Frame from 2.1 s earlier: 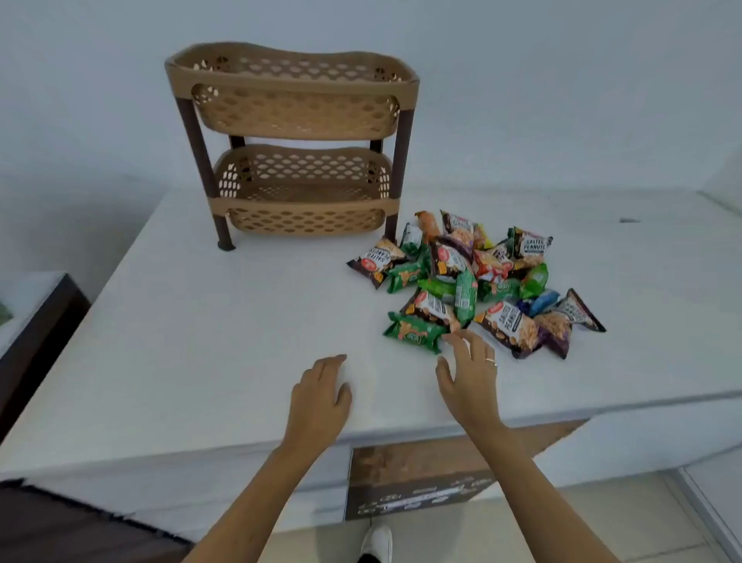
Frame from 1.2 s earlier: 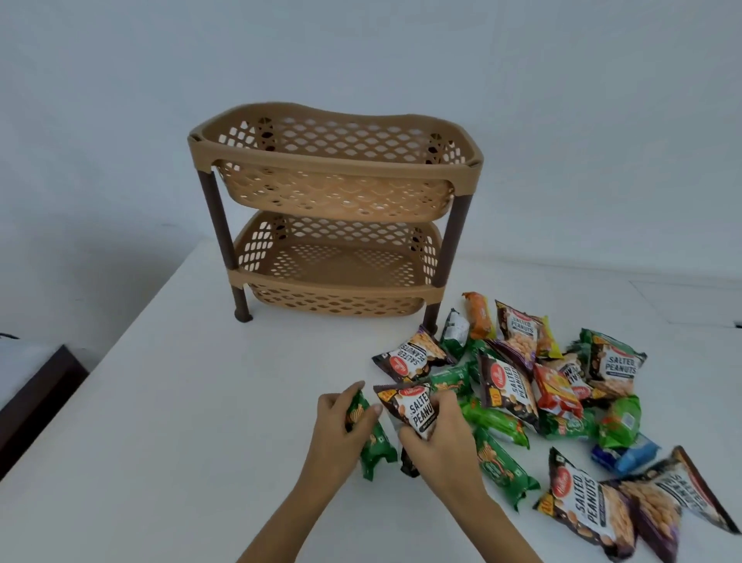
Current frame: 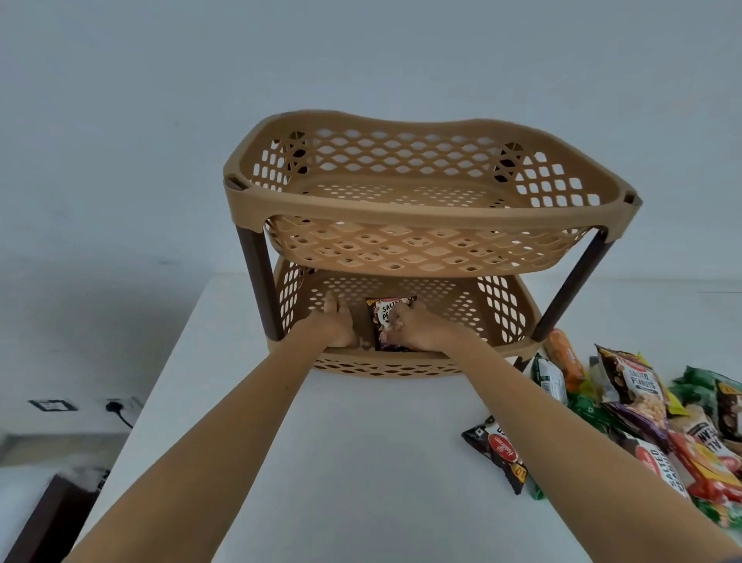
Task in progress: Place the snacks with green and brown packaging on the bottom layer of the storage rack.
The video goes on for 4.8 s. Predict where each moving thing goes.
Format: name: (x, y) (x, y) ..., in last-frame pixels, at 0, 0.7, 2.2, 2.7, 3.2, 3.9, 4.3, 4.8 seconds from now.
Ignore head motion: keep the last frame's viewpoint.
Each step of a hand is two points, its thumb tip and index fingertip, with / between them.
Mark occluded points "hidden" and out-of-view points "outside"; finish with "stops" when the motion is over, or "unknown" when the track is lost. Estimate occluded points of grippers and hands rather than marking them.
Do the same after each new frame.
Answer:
green biscuit packet: (338, 307) (320, 281) (318, 290) stops
brown salted peanuts packet: (391, 319) (357, 292) stops
brown salted peanuts packet: (499, 448) (499, 448) (472, 420) (417, 333) (387, 299) (397, 295) stops
green biscuit packet: (534, 488) (534, 488) (534, 488) hidden hidden hidden (539, 450) (464, 443)
left hand: (359, 339)/(341, 302) (337, 316)/(320, 282) (365, 489)/(358, 443) (376, 389)/(355, 342) (374, 388)/(359, 340) (367, 409)/(358, 353) (397, 497)/(384, 452) (471, 446)/(465, 440)
right hand: (386, 335)/(392, 320) (367, 326)/(355, 290) (448, 466)/(462, 416) (417, 375)/(433, 315) (387, 325)/(389, 278) (420, 321)/(412, 292) (536, 477)/(541, 435) (455, 482)/(471, 455)

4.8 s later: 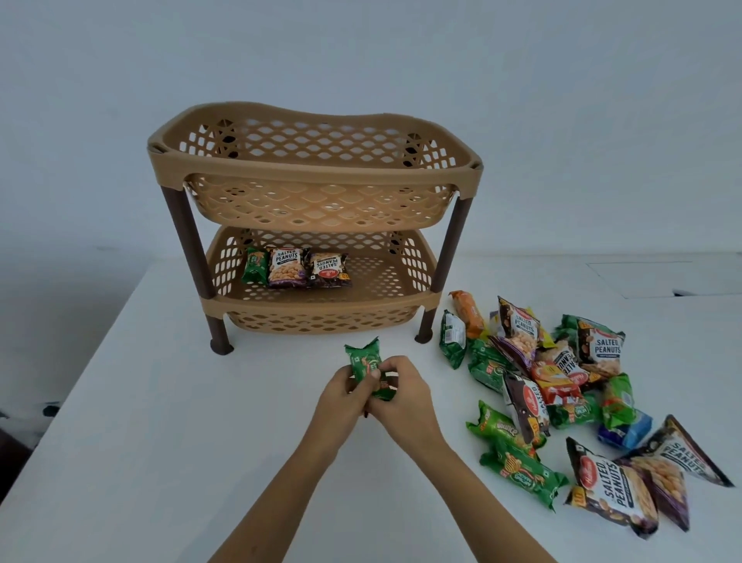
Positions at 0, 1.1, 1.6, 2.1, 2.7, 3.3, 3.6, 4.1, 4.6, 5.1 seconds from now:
green biscuit packet: (369, 368) (313, 278) (308, 275) (307, 272) (355, 260) (375, 263) stops
green and white biscuit packet: (453, 338) (426, 309) (361, 263) stops
green biscuit packet: hidden hidden hidden hidden hidden hidden hidden hidden (462, 364) (386, 395)
green biscuit packet: (488, 363) (488, 363) (488, 363) (488, 363) (488, 363) (488, 363) (488, 363) (488, 363) (471, 354) (406, 390)
left hand: (373, 369)/(372, 370) (314, 264)/(299, 277) (312, 264)/(298, 282) (308, 258)/(301, 277) (316, 280)/(315, 280) (315, 326)/(307, 299) (312, 346)/(304, 307) (311, 418)/(304, 383) (310, 417)/(303, 383) (313, 412)/(309, 394)
right hand: (360, 397)/(372, 376) (411, 326)/(437, 311) (358, 274)/(373, 258) (370, 270)/(363, 256) (345, 251)/(362, 251) (384, 272)/(388, 269) (400, 268)/(389, 255) (459, 386)/(465, 351) (479, 375)/(483, 346) (374, 411)/(412, 375)

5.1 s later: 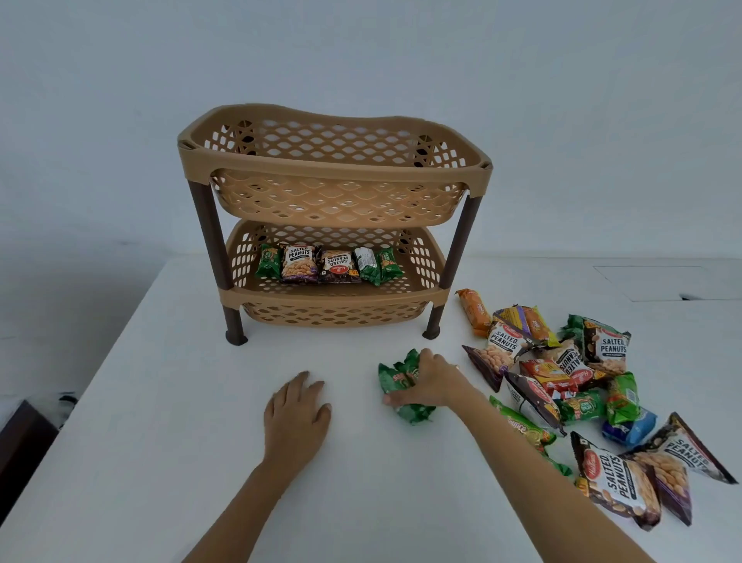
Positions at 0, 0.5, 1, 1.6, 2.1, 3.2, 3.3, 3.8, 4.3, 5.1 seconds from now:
green biscuit packet: (394, 387) (347, 386) (294, 258) (275, 296) hidden (267, 286) stops
green biscuit packet: (414, 381) (374, 379) (330, 258) (297, 290) stops
brown salted peanuts packet: (534, 402) (534, 402) (534, 402) (534, 402) (534, 402) (475, 386) (438, 399) (337, 445) (325, 402) (332, 287)
lime green snack packet: (522, 423) (522, 423) (522, 423) (522, 423) (522, 423) (522, 423) (522, 423) (522, 423) (489, 401) (363, 277)
left hand: (324, 401)/(320, 384) (361, 372)/(339, 388) (309, 252)/(287, 265) (277, 297)/(257, 284) (288, 269)/(290, 258) (333, 438)/(336, 419) (350, 427)/(359, 426) (342, 444)/(338, 434) (326, 392)/(322, 389) (336, 278)/(314, 270)
right hand: (383, 401)/(420, 369) (366, 367)/(377, 374) (325, 250)/(337, 258) (292, 289)/(308, 283) (324, 266)/(322, 270) (472, 414)/(482, 387) (432, 436)/(438, 406) (444, 423)/(441, 401) (478, 410)/(486, 377) (351, 275)/(367, 272)

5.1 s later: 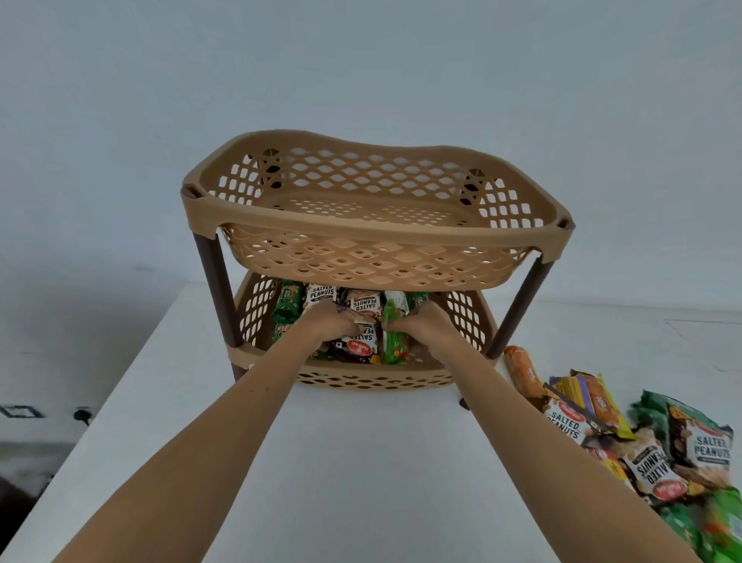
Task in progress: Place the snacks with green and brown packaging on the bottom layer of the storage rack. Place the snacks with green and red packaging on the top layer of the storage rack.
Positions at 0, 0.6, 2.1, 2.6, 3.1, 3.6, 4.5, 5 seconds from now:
lime green snack packet: (394, 334) (383, 347) stops
brown salted peanuts packet: (567, 420) (567, 420) (482, 384) (419, 325) (424, 349) (415, 350) (426, 346) (426, 346)
left hand: (362, 332)/(338, 317) (350, 350)/(328, 337) (349, 417)/(344, 370) (346, 411)/(340, 358) (345, 408)/(342, 356) (345, 407)/(342, 356) (360, 480)/(352, 448) (361, 480)/(356, 437)
right hand: (380, 329)/(399, 326) (388, 349)/(399, 349) (477, 406)/(509, 389) (438, 337)/(423, 318) (430, 329)/(442, 345) (415, 359)/(430, 355) (520, 420)/(515, 408) (529, 390)/(533, 371)

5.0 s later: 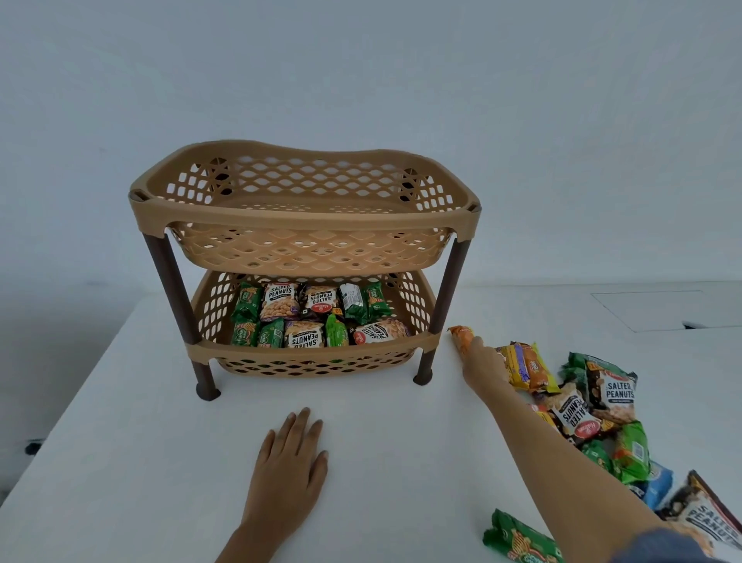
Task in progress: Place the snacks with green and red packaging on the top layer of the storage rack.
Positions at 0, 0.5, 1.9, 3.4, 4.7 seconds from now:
green biscuit packet: (522, 541) (522, 541) (376, 475) (231, 206) (237, 201)
red snack packet: (545, 418) (545, 418) (527, 419) (270, 198) (268, 202)
left hand: (321, 452)/(318, 418) (324, 454)/(318, 421) (400, 496)/(390, 483) (245, 199)/(226, 187) (355, 436)/(364, 420)
right hand: (472, 361)/(475, 345) (523, 377)/(519, 369) (516, 431)/(545, 413) (267, 200)/(280, 198) (474, 385)/(467, 371)

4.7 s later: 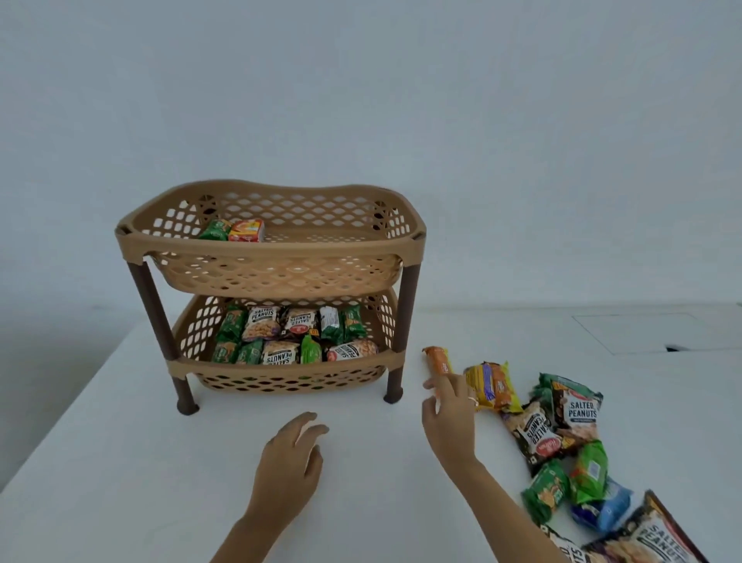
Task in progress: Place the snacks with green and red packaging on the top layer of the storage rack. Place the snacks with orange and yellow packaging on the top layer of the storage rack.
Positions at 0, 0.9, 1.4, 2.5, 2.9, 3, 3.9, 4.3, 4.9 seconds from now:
orange snack packet: (438, 363) (427, 403) (403, 451) (345, 250) (275, 208) (281, 219) (271, 242) (274, 240) (282, 235)
yellow and purple snack packet: (482, 385) (482, 385) (483, 372) (409, 224) (334, 191) (323, 201) (297, 228) (301, 229) (308, 232)
left hand: (315, 449)/(326, 433) (365, 452)/(372, 442) (415, 438)/(398, 447) (341, 230)/(322, 222) (283, 197)/(269, 196) (287, 206)/(274, 204) (274, 197)/(271, 196) (295, 214)/(304, 210) (357, 499)/(357, 471)
right hand: (433, 402)/(427, 388) (415, 425)/(438, 407) (460, 385)/(473, 371) (393, 212)/(428, 197) (317, 188)/(345, 178) (308, 197)/(330, 187) (301, 208)/(311, 209) (339, 206)/(331, 196) (507, 494)/(499, 481)

